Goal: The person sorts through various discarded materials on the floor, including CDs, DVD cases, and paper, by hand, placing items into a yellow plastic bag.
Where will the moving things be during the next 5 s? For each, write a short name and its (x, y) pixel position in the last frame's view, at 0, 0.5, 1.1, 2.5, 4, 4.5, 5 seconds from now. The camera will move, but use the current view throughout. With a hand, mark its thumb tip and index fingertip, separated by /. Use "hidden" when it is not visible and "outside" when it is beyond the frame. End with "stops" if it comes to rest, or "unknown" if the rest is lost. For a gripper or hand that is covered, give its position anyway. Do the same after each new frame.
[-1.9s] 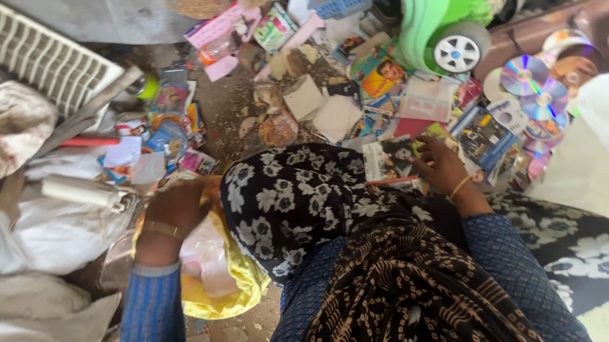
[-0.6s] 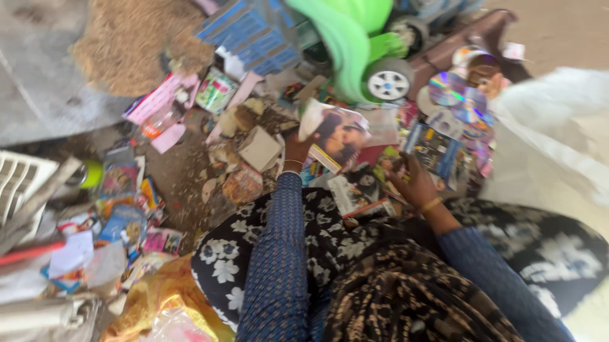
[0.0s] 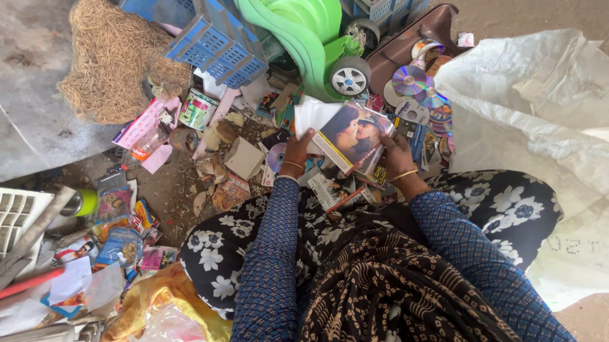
Rustom movie cover: (350, 136) (376, 123) (348, 136) (342, 178) (336, 142) hidden hidden
white disc sleeve: (312, 116) (251, 139) (160, 336) outside stops
white square disc sleeve: hidden hidden hidden hidden hidden (339, 152) (325, 143)
clear plastic wrapper: (379, 128) hidden hidden (359, 150) (337, 134) hidden hidden
left hand: (309, 131)/(313, 135) (222, 157)/(216, 139) outside/(135, 337) (332, 174)/(338, 145) (313, 145)/(308, 143) (328, 176)/(339, 164) (335, 172)/(326, 155)
right hand: (383, 138)/(379, 136) (395, 127)/(383, 130) (371, 132)/(367, 134) (364, 154)/(361, 157) (362, 143)/(353, 143) (357, 140)/(353, 141) (348, 153)/(347, 147)

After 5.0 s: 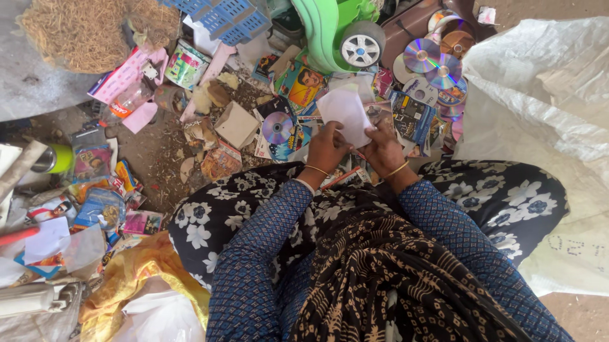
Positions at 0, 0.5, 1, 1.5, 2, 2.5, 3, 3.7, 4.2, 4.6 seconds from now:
white square disc sleeve: (344, 116) (360, 134) (374, 122) (366, 102) (347, 115) (313, 128) (316, 108) (326, 157) (339, 177) (330, 164)
clear plastic wrapper: hidden hidden hidden (348, 132) (373, 116) (401, 98) (395, 110) (388, 124) (384, 133) (357, 141)
shiny pink-blue disc: hidden hidden hidden hidden hidden hidden (335, 154) (335, 154) (335, 154) (309, 144)
left hand: (352, 147)/(343, 129) (352, 149)/(353, 143) (361, 166)/(366, 159) (337, 122)/(337, 117) (323, 118)/(317, 124) (296, 122)/(287, 118) (297, 105)/(293, 102) (318, 142)/(316, 126) (337, 156)/(335, 146) (314, 139)/(308, 127)
right hand: (369, 128)/(368, 122) (365, 130)/(366, 131) (392, 114)/(389, 111) (376, 118)/(377, 111) (378, 118)/(369, 113) (427, 98)/(423, 101) (396, 113)/(406, 105) (433, 99)/(433, 104) (380, 137)/(379, 125) (369, 139)/(365, 131)

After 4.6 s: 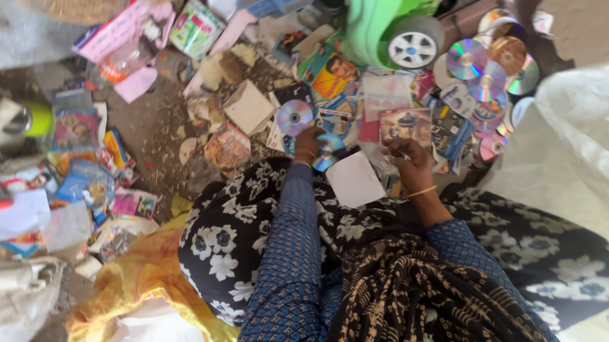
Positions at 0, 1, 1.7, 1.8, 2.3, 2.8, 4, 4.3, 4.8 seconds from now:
clear plastic wrapper: (383, 161) (380, 173) (387, 184) (394, 186) hidden hidden (392, 187) (388, 187) (382, 185)
shiny purple disc: (295, 117) (270, 66) (163, 327) stops
shiny pink-blue disc: (326, 152) (265, 82) hidden hidden hidden hidden hidden hidden hidden
beige paper disc sleeve: (248, 107) (248, 107) (248, 107) (248, 107) (255, 114) (261, 130) (386, 134) (381, 144) (375, 148)
left hand: (329, 144)/(323, 129) (265, 47)/(252, 32) (144, 207)/(144, 198) (187, 156)/(181, 147) (251, 121)/(236, 101) (258, 140)/(242, 103) (370, 119)/(383, 92) (359, 125)/(360, 119) (357, 134)/(352, 131)
right hand: (396, 161)/(394, 153) (386, 151)/(385, 145) (396, 154)/(398, 144) (405, 158)/(404, 147) (399, 171)/(399, 159) (381, 170)/(382, 162) (403, 147)/(406, 134) (399, 147)/(393, 143) (397, 147)/(393, 147)

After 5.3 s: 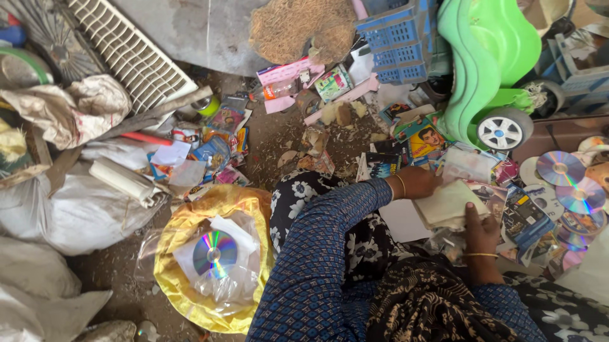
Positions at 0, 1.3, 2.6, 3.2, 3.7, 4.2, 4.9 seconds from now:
beige paper disc sleeve: (450, 204) (463, 191) (472, 171) (494, 188) (478, 191) (503, 183) (460, 188)
stained picture cover: hidden hidden (440, 233) (439, 223) (435, 235) (464, 221) (436, 242)
left hand: (431, 188)/(434, 181) (449, 180)/(444, 178) (447, 157)/(444, 162) (464, 176)/(455, 177) (457, 175)/(453, 175) (464, 166)/(469, 166) (388, 142)/(388, 145)
right hand: (469, 205)/(467, 204) (455, 202)/(451, 206) (454, 208)/(479, 196) (464, 199)/(465, 210) (459, 208)/(461, 211) (492, 206)/(494, 208) (450, 210)/(450, 212)

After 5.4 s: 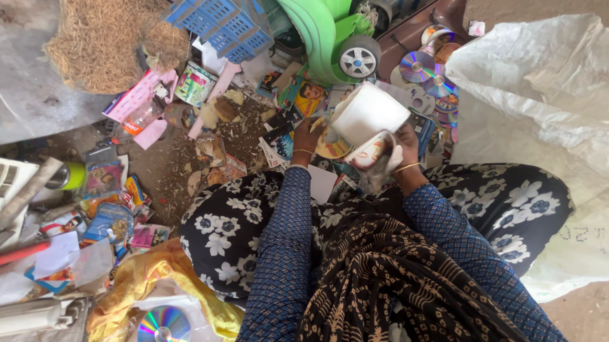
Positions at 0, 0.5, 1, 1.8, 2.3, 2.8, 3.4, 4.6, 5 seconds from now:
clear plastic wrapper: (379, 176) (377, 176) (380, 178) (380, 174) (380, 172) (367, 147) (247, 167) hidden hidden
beige paper disc sleeve: (369, 114) (379, 121) (381, 125) (394, 138) (388, 128) (382, 118) stops
yellow printed disc: (331, 141) (345, 101) (361, 108) (334, 120) (320, 127) (345, 123) (414, 82) (464, 50) (464, 50)
stained picture cover: (373, 152) (376, 156) (370, 166) (373, 128) (356, 122) (427, 95) stops
left hand: (324, 124)/(321, 118) (336, 107)/(341, 99) (357, 121)/(350, 114) (372, 149)/(362, 144) (341, 138)/(330, 131) (346, 141)/(347, 131) (214, 198)/(223, 188) (225, 287)/(221, 275) (140, 177)/(134, 172)
right hand: (388, 130)/(391, 118) (387, 129)/(393, 117) (381, 134)/(385, 122) (400, 133)/(388, 129) (390, 134)/(388, 134) (394, 119)/(372, 117) (420, 110)/(412, 112) (357, 147)/(355, 146) (353, 153)/(353, 152)

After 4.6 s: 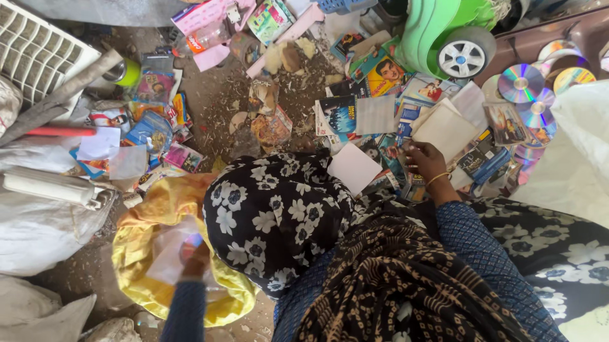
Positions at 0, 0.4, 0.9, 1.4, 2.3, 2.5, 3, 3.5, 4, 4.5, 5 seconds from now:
orange printed disc cover: (271, 126) (271, 126) (271, 126) (271, 126) (320, 112) (326, 104) stops
dirty clear plastic packet: (263, 94) (263, 94) (263, 94) (263, 94) (263, 94) (268, 88) (341, 83) (439, 121) (450, 119) (442, 133) (433, 134)
left hand: (241, 243)/(240, 230) (195, 117)/(190, 109) (275, 125)/(263, 124) (266, 133)/(251, 127) (296, 112)/(294, 106) (280, 113)/(280, 103) (336, 83)/(335, 72) (404, 79)/(403, 65) (437, 139)/(439, 123) (431, 146)/(430, 133) (428, 131)/(421, 124)
right hand: (412, 149)/(410, 147) (404, 154)/(404, 152) (406, 165)/(407, 160) (401, 164)/(401, 164) (401, 164)/(400, 166) (401, 162)/(401, 162) (404, 134)/(408, 124) (452, 128)/(449, 122) (450, 135)/(446, 129) (447, 136)/(444, 132) (446, 142)/(435, 129)

